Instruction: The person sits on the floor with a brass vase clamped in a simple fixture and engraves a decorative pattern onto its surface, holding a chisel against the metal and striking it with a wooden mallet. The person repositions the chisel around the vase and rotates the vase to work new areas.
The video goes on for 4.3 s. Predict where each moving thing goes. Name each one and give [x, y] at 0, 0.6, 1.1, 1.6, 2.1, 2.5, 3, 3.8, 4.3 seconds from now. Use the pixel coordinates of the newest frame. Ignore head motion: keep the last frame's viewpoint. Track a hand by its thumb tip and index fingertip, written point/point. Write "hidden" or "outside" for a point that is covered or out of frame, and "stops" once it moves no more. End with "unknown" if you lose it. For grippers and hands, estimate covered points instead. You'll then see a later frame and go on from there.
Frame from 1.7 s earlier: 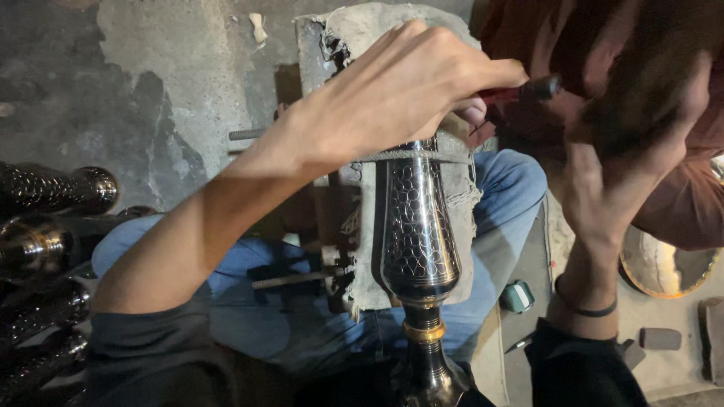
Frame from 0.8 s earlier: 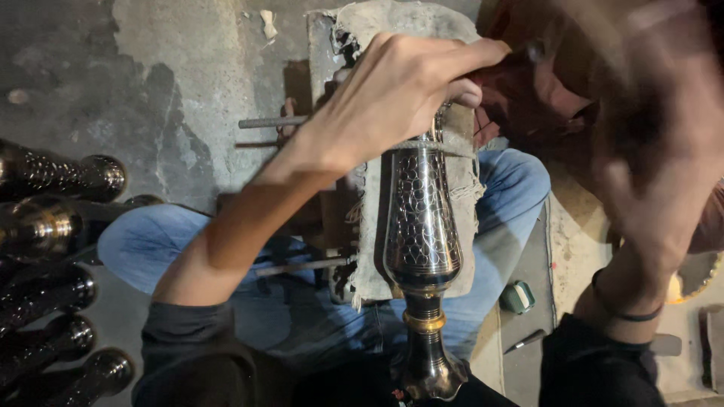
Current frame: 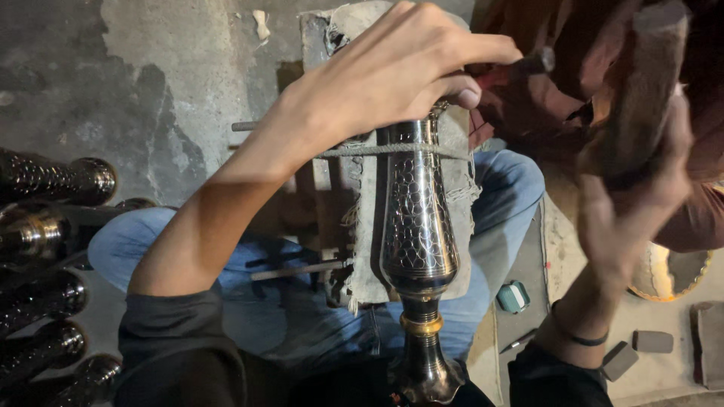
red-handled chisel: [506, 74] [479, 79] [449, 58] [483, 73] [471, 80] [469, 92] [457, 86] [438, 76] [438, 73]
wooden mallet stick: [639, 102] [644, 87] [526, 32] [573, 59] [601, 64] [552, 87] [499, 56] [482, 39] [540, 49]
left hand: [478, 91]/[514, 43] [449, 83]/[487, 66] [430, 79]/[448, 34] [456, 97]/[486, 59] [426, 81]/[473, 59] [434, 105]/[468, 92] [439, 110]/[444, 78] [430, 93]/[449, 61] [425, 95]/[449, 68]
right hand: [589, 166]/[676, 110] [598, 139]/[664, 71] [602, 84]/outside [579, 123]/[628, 25] [576, 121]/[649, 63] [581, 108]/[608, 70] [568, 75]/outside [560, 95]/[581, 40] [553, 108]/[593, 25]

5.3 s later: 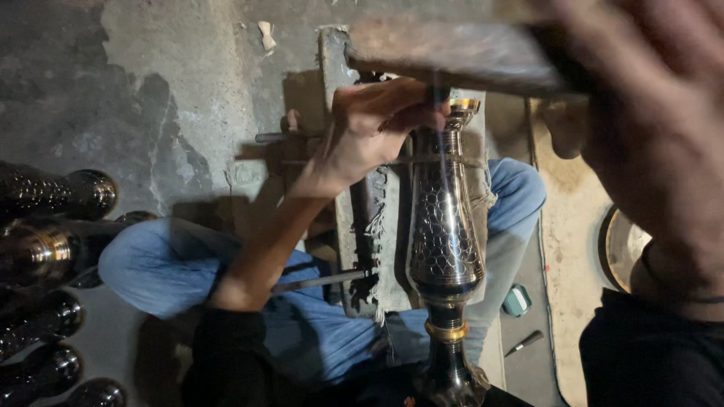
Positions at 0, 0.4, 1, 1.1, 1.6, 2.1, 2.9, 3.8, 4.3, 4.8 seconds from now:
red-handled chisel: [438, 99] [433, 96] [460, 102] [450, 98] [443, 100] [432, 99] [411, 99] [419, 106] [405, 127] [400, 117]
wooden mallet stick: [475, 57] [477, 59] [579, 62] [527, 81] [637, 53] [494, 99] [490, 32] [523, 73] [545, 96] [415, 89]
left hand: [439, 117]/[442, 102] [428, 108]/[437, 91] [444, 118]/[463, 92] [442, 107]/[456, 86] [432, 113]/[448, 92] [420, 118]/[432, 120] [421, 112]/[424, 98] [421, 112]/[435, 105] [416, 126]/[419, 115] [397, 120]/[404, 114]
right hand: [561, 91]/[543, 8] [578, 73]/[539, 14] [587, 103]/[573, 39] [590, 107]/[586, 40] [624, 105]/[638, 63] [584, 101]/[541, 47] [566, 78]/[523, 31] [598, 109]/[594, 55] [585, 92]/[562, 43] [540, 81]/[484, 31]

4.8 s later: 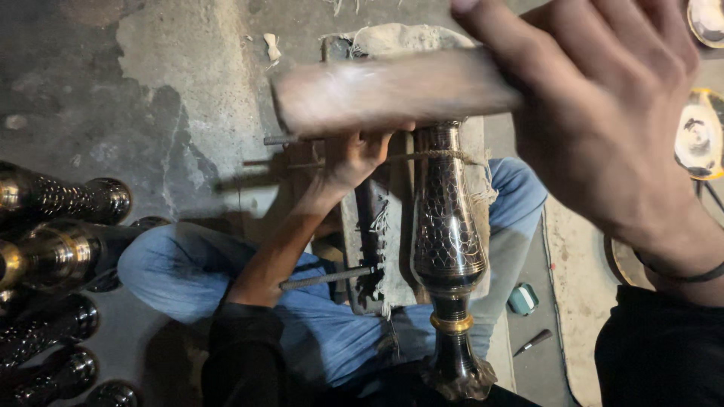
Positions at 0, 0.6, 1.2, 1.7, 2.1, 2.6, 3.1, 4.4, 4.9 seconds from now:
red-handled chisel: [400, 118] [394, 106] [312, 69] [323, 267] [339, 293] [342, 305] outside hidden hidden
wooden mallet stick: [413, 90] [404, 62] [522, 179] [508, 233] [527, 278] stops
left hand: [397, 122]/[404, 117] [403, 114]/[402, 107] [344, 92]/[333, 83] [345, 272]/[333, 263] [358, 299]/[348, 292] [360, 309]/[352, 302] outside [287, 301]/[283, 284] [282, 311]/[280, 288]
right hand: [529, 77]/[472, 32] [535, 65]/[482, 29] [507, 213]/[542, 173] [486, 235]/[499, 197] [502, 232]/[506, 206] [555, 223]/[560, 210] [494, 206]/[497, 196] [511, 206]/[504, 196] [543, 232]/[545, 226]

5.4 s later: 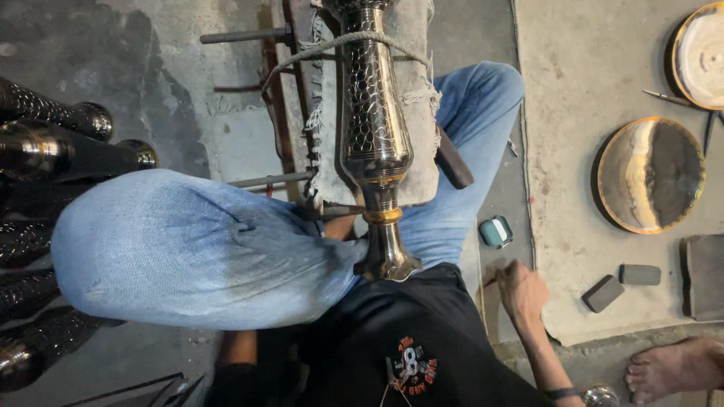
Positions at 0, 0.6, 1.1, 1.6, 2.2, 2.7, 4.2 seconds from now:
engraved dark brass vase: [376, 130] [376, 130] [376, 130] [374, 128] [400, 126] [410, 104] [412, 96]
dark-handled engraving tool: [493, 280] [539, 233] [439, 81] outside [515, 28] [605, 109] [289, 127]
grey rope loop: [356, 36] [356, 36] [356, 36] outside outside stops
left hand: [206, 224]/[210, 203] [101, 310]/[72, 262] [413, 283]/[414, 253] [376, 285]/[377, 243] [351, 268]/[312, 192] [288, 159]/[259, 115] [299, 189]/[272, 138]
right hand: [492, 265]/[506, 267] [533, 233]/[561, 223] [435, 96]/[440, 52] outside [515, 31]/[519, 42] [589, 86]/[582, 69] [342, 146]/[348, 101]

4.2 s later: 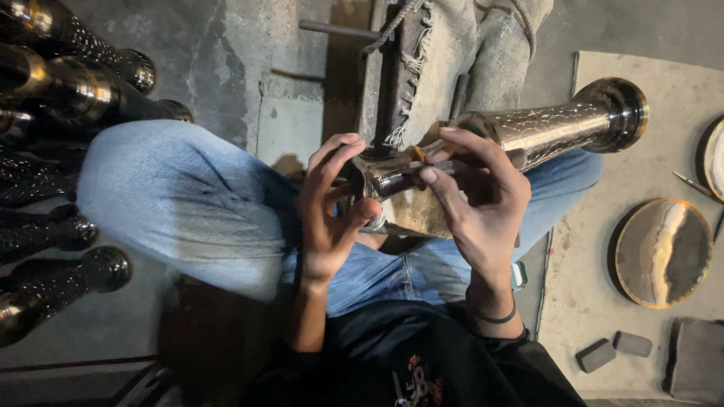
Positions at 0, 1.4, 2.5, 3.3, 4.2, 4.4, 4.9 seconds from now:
dark-handled engraving tool: [458, 166] [452, 173] [459, 173] [466, 178] [456, 182] [455, 184] [456, 188]
left hand: [382, 208]/[359, 147] [386, 214]/[360, 155] [373, 197]/[362, 155] [384, 214]/[366, 154] [370, 202]/[350, 149] [371, 201]/[347, 150] [364, 186]/[350, 159]
right hand: [427, 171]/[449, 129] [414, 172]/[443, 129] [411, 183]/[415, 173] [413, 182]/[425, 168] [405, 186]/[412, 182] [407, 191]/[412, 187] [409, 194]/[415, 191]

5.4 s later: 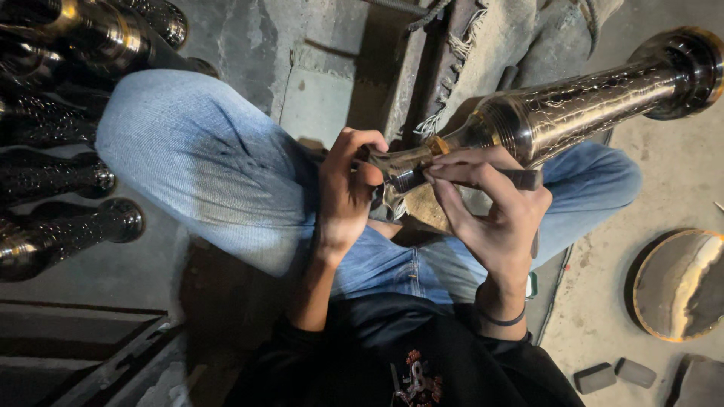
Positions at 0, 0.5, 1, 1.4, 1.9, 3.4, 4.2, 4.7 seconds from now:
engraved dark brass vase: [539, 120] [541, 121] [537, 115] [536, 111] [532, 103] [542, 131] stops
dark-handled engraving tool: [489, 176] [494, 176] [489, 178] [490, 184] [486, 182] [510, 180] [501, 171] [498, 183]
left hand: [387, 157]/[381, 144] [384, 159]/[384, 149] [375, 156]/[379, 148] [366, 149]/[379, 151] [355, 138]/[372, 149] [376, 168]/[392, 152] [382, 162]/[386, 150] [376, 157]/[382, 152]
right hand: [435, 177]/[440, 170] [439, 181]/[450, 179] [436, 177]/[445, 172] [439, 184]/[447, 184] [436, 194]/[444, 191] [446, 181]/[458, 172] [441, 179]/[447, 170] [444, 188]/[453, 185]

